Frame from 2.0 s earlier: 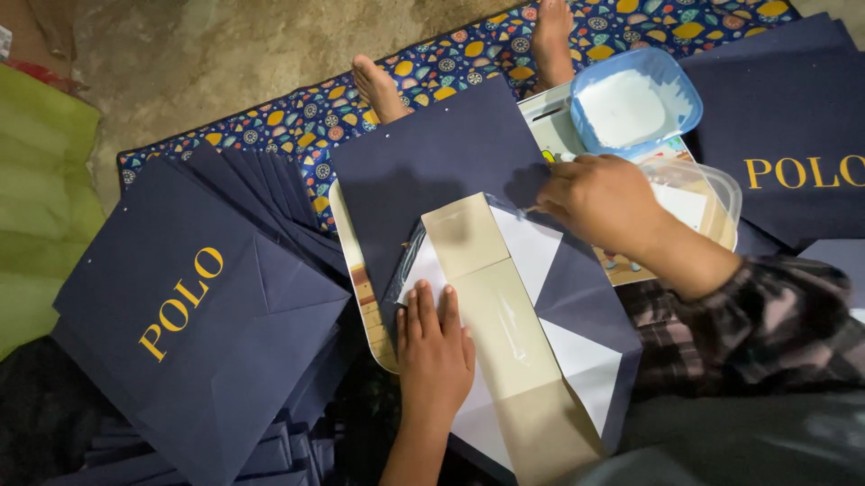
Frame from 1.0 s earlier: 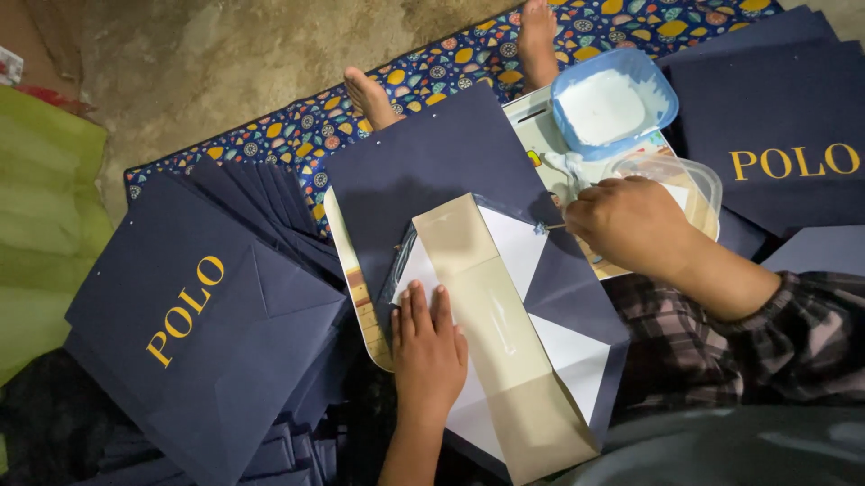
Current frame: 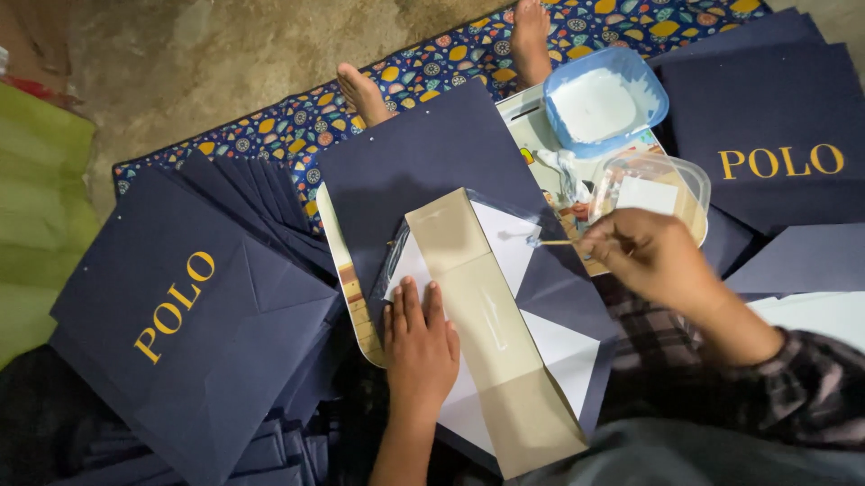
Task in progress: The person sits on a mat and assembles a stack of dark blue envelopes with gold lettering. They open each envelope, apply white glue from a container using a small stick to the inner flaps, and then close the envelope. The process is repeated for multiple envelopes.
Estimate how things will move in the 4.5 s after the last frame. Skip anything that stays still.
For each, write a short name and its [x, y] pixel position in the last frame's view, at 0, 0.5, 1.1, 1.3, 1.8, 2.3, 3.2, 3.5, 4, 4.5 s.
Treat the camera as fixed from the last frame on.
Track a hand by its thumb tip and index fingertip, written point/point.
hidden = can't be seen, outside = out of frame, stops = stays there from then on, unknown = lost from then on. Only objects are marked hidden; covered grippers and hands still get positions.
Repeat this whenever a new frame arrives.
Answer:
dark blue POLO paper bag: [447, 240] [445, 240] [444, 240] [443, 238] [431, 226] [423, 223] [423, 226] [422, 222] [420, 222] [416, 247]
small wooden glue stick: [557, 243] [526, 263] [531, 259] [564, 239] [690, 223] [683, 228] [653, 218] [644, 215] stops
left hand: [450, 325]/[434, 286] [449, 323]/[433, 285] [443, 313]/[424, 277] [443, 313]/[423, 277] [435, 302]/[414, 270] [431, 293]/[410, 264] [434, 295]/[413, 270] [437, 297]/[415, 271] [435, 298]/[412, 270] [451, 318]/[385, 275]
right hand: [588, 248]/[585, 247] [545, 267]/[543, 268] [551, 261]/[553, 261] [588, 243]/[591, 248] [716, 241]/[713, 250] [711, 241]/[713, 247] [613, 220]/[610, 199] [448, 229]/[430, 203] [422, 209]/[410, 135] [480, 293]/[462, 253]

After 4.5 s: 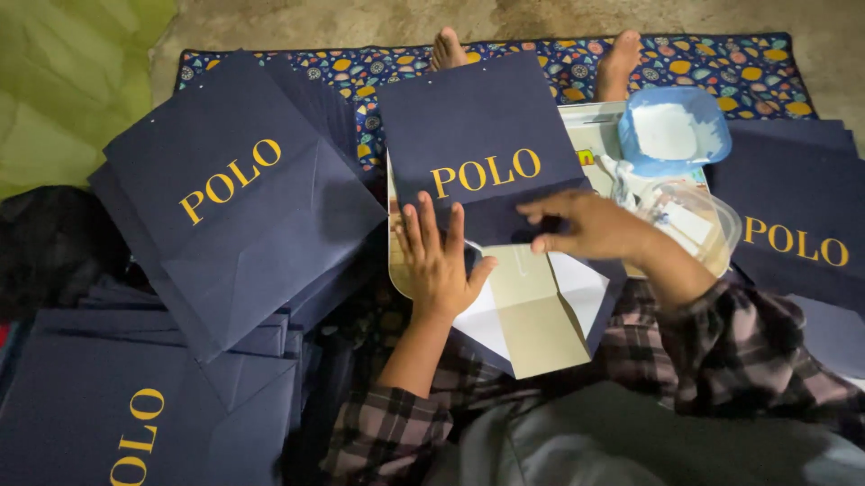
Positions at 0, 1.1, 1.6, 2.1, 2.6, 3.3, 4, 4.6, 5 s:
dark blue POLO paper bag: [489, 189] [496, 196] [494, 193] [498, 195] [499, 197] [497, 191] [482, 161] [487, 153] [488, 152]
small wooden glue stick: [680, 231] [680, 231] [680, 231] [680, 231] [680, 231] [680, 231] [680, 231] [680, 231] [731, 213]
left hand: [499, 261]/[457, 202] [494, 252]/[480, 210] [505, 253]/[479, 215] [511, 263]/[481, 217] [490, 256]/[479, 220] [480, 255]/[473, 217] [506, 300]/[500, 263] [515, 290]/[507, 247] [512, 276]/[509, 248]
right hand: [532, 247]/[521, 212] [497, 225]/[504, 181] [502, 233]/[506, 188] [554, 184]/[522, 168] [572, 195]/[553, 171] [562, 200]/[555, 170] [561, 298]/[560, 256] [714, 259]/[720, 247] [744, 227]/[744, 229]

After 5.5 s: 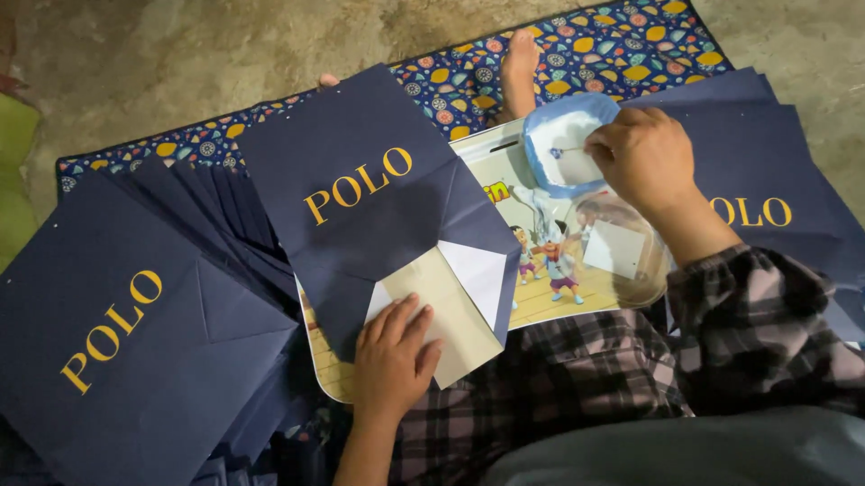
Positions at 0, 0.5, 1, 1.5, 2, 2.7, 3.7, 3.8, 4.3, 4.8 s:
dark blue POLO paper bag: [378, 213] [373, 217] [368, 218] [364, 222] stops
small wooden glue stick: [576, 149] [588, 182] [525, 284] [523, 299] [523, 256] [528, 252] [527, 295] [516, 306] [527, 303] [512, 349]
right hand: [594, 148]/[594, 145] [612, 191]/[610, 189] [552, 283]/[552, 276] [538, 299]/[543, 293] [539, 262]/[545, 253] [548, 262]/[553, 253] [534, 303]/[543, 299] [530, 313]/[539, 309] [540, 312]/[548, 306] [532, 355]/[531, 347]

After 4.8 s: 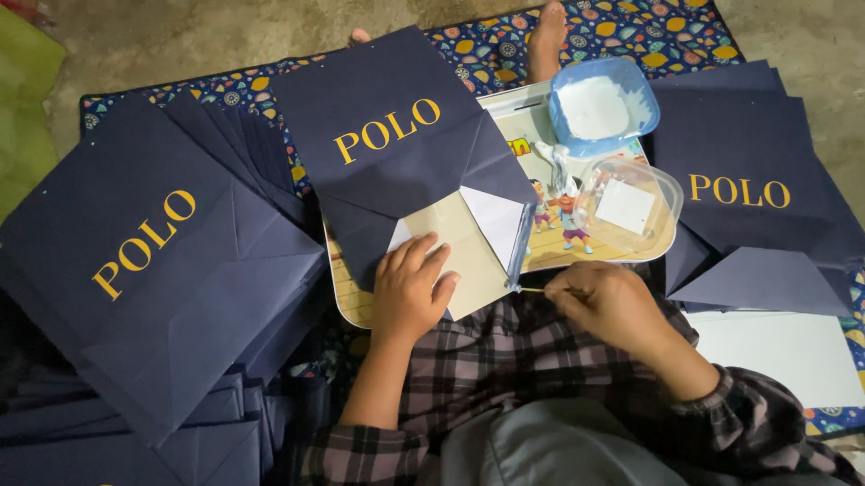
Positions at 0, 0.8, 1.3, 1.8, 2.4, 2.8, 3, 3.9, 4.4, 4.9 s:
small wooden glue stick: [534, 289] [542, 254] [541, 245] [524, 252] [517, 258] [515, 263] stops
right hand: [551, 298]/[550, 292] [559, 263]/[565, 262] [561, 258]/[566, 255] [545, 263]/[547, 257] [532, 269]/[534, 266] [528, 274]/[530, 268] stops

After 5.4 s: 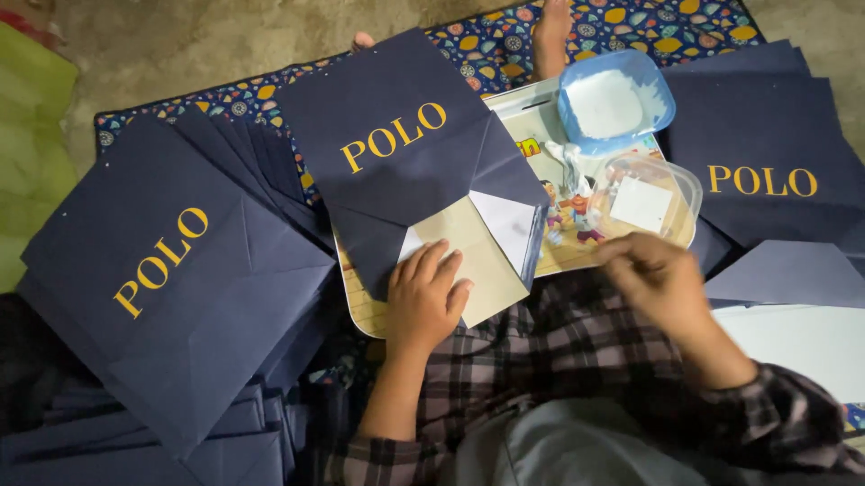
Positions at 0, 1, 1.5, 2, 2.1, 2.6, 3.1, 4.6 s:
small wooden glue stick: [582, 246] [641, 207] [595, 242] [653, 197] [613, 204] [561, 208] [557, 253] [563, 237]
left hand: [470, 282]/[460, 255] [469, 288]/[461, 256] [481, 306]/[468, 263] [507, 277]/[501, 240] [504, 275]/[501, 239] stops
right hand: [603, 262]/[593, 258] [656, 218]/[659, 201] [606, 245]/[608, 241] [663, 213]/[663, 202] [633, 216]/[630, 206] [584, 222]/[582, 213] [570, 268]/[574, 262] [577, 250]/[586, 246]

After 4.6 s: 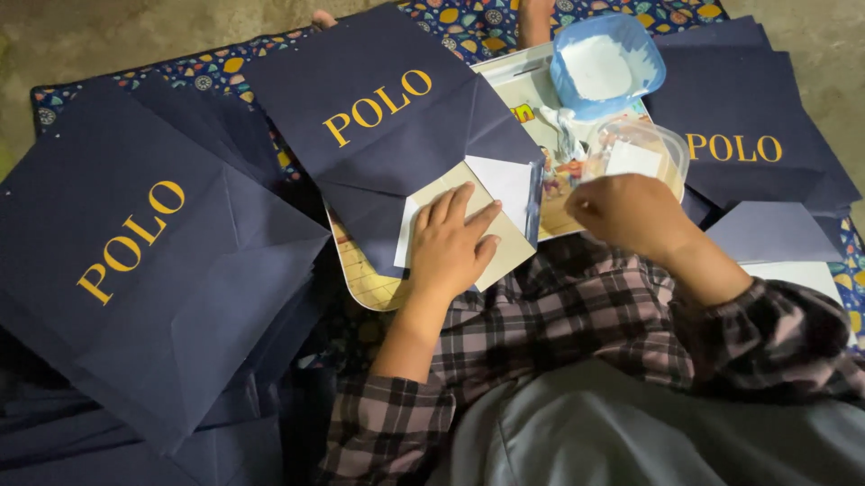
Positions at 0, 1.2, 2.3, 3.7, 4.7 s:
dark blue POLO paper bag: [399, 136] [380, 125] stops
small wooden glue stick: [558, 200] [536, 228] [534, 218] [534, 147] [535, 150]
left hand: [495, 239]/[497, 204] [478, 211]/[481, 182] stops
right hand: [573, 211]/[580, 208] [552, 242]/[558, 240] [552, 224]/[562, 230] [555, 167]/[553, 154] [553, 170]/[554, 160]

